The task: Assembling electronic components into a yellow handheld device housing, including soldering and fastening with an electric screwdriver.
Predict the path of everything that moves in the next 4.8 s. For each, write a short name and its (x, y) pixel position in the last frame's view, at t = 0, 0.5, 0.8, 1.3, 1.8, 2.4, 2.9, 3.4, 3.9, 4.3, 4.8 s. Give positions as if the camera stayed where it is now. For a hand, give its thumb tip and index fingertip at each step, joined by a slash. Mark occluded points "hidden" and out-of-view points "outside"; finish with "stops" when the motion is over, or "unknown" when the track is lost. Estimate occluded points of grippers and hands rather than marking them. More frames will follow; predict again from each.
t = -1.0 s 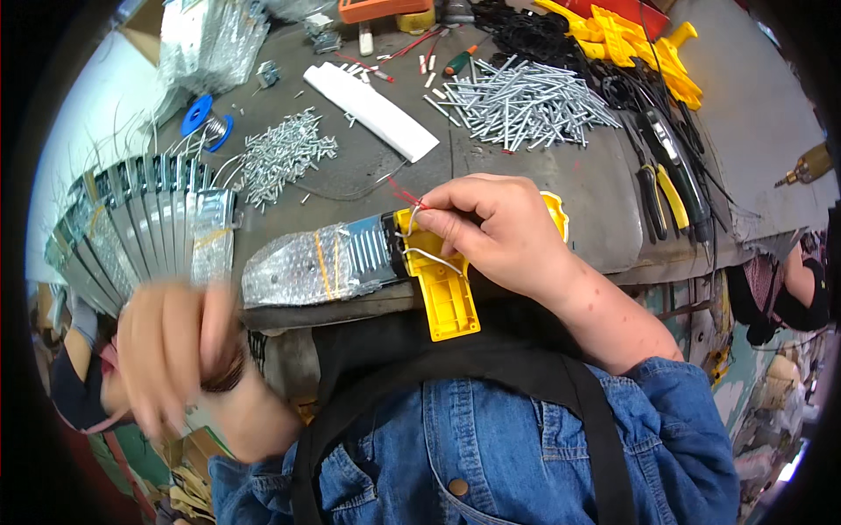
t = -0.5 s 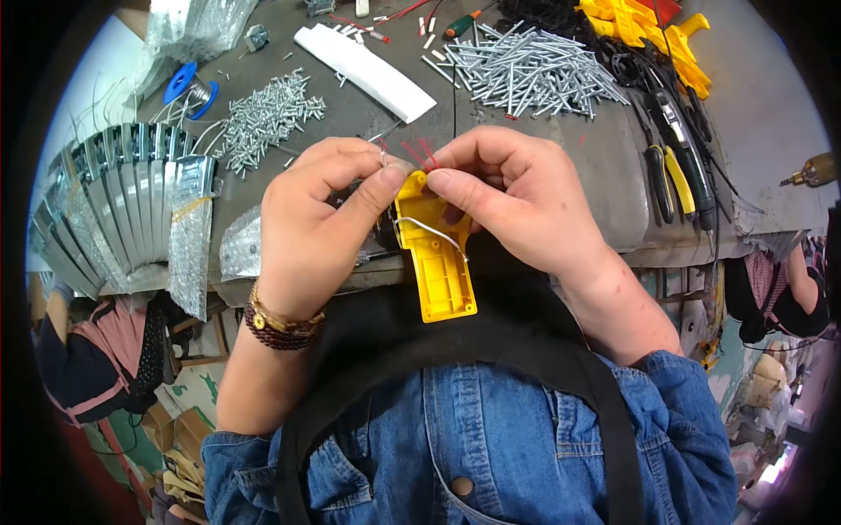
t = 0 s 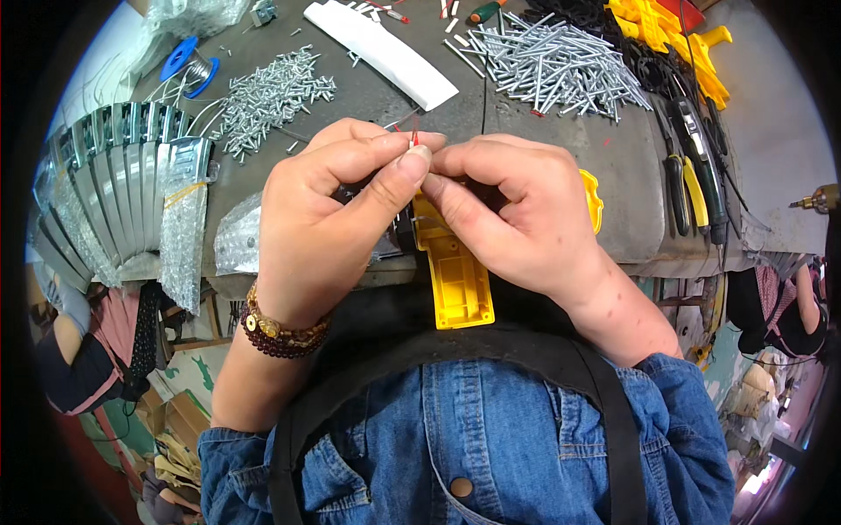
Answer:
yellow device housing with bubble-wrapped blade: (440, 239) (443, 240) (450, 225) (453, 241) (453, 241) (457, 239) (475, 213) stops
thin red wire: (415, 139) (420, 138) (431, 159) (454, 196) hidden hidden (470, 202) (477, 191) (474, 167) (476, 161) (479, 160)
white insulated wire: (410, 146) (414, 147) (426, 157) hidden hidden hidden (465, 204) (483, 191) (474, 163) stops
small white insulating sleeve: hidden hidden hidden hidden hidden hidden hidden hidden (427, 35) (534, 141) (503, 150)
left hand: (417, 167)/(424, 146) (415, 166)/(429, 151) (420, 174)/(430, 175) (419, 212)/(418, 202) (453, 216)/(444, 206) (456, 212)/(441, 205) (458, 211)/(444, 199) (457, 207)/(443, 194) (456, 180)/(445, 172) (453, 175)/(446, 167) (453, 177)/(447, 165)
right hand: (442, 191)/(436, 177) (438, 195)/(438, 185) (480, 168)/(471, 146) (476, 217)/(485, 199) (497, 213)/(501, 203) (493, 201)/(501, 189) (460, 29)/(471, 36) (369, 15)/(391, 15) (426, 34)/(427, 29) (545, 149)/(532, 121) (520, 163)/(514, 144)

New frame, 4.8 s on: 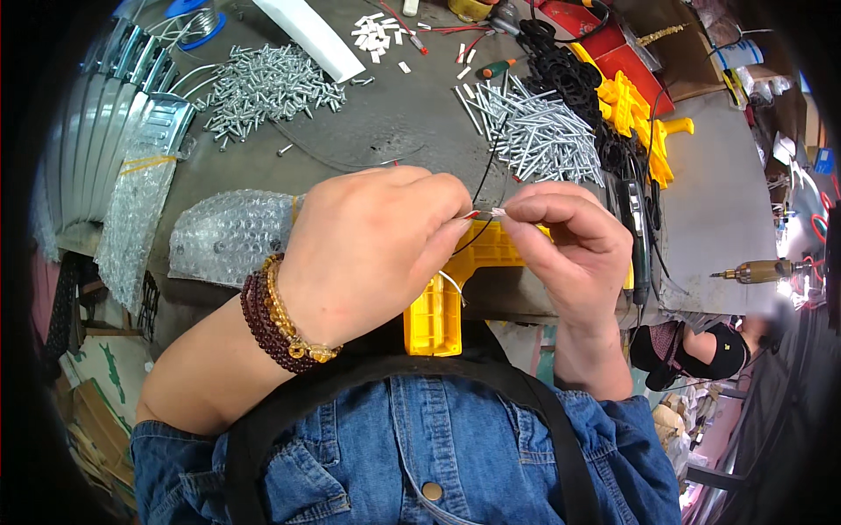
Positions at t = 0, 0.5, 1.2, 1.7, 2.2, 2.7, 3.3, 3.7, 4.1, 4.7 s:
yellow device housing with bubble-wrapped blade: (460, 262) (453, 263) (455, 267) (453, 266) (456, 254) (466, 248) (463, 255) (465, 247) stops
thin red wire: (473, 215) (468, 225) (479, 230) (471, 236) (467, 207) stops
thin black wire: (485, 175) (485, 175) (485, 175) (485, 175) (485, 175) (490, 242) (469, 279) (471, 282) (472, 270) (474, 270)
small white insulating sleeve: (498, 213) (479, 220) hidden hidden hidden (443, 217) hidden hidden hidden hidden
left hand: (448, 227)/(446, 215) (445, 235)/(449, 185) (447, 244)/(447, 215) (447, 243)/(446, 235) (444, 220)/(431, 211) (427, 293)/(444, 277) (425, 280)/(441, 264) (429, 281)/(441, 271) (434, 279)/(442, 264) (434, 287)/(433, 269)
right hand: (509, 227)/(510, 210) (502, 227)/(491, 214) (492, 233)/(499, 226) (489, 235)/(491, 235) (492, 187)/(497, 189) (517, 267)/(522, 258) (466, 315)/(458, 299) (469, 294)/(483, 275) (472, 288)/(483, 274) (472, 290)/(474, 290)

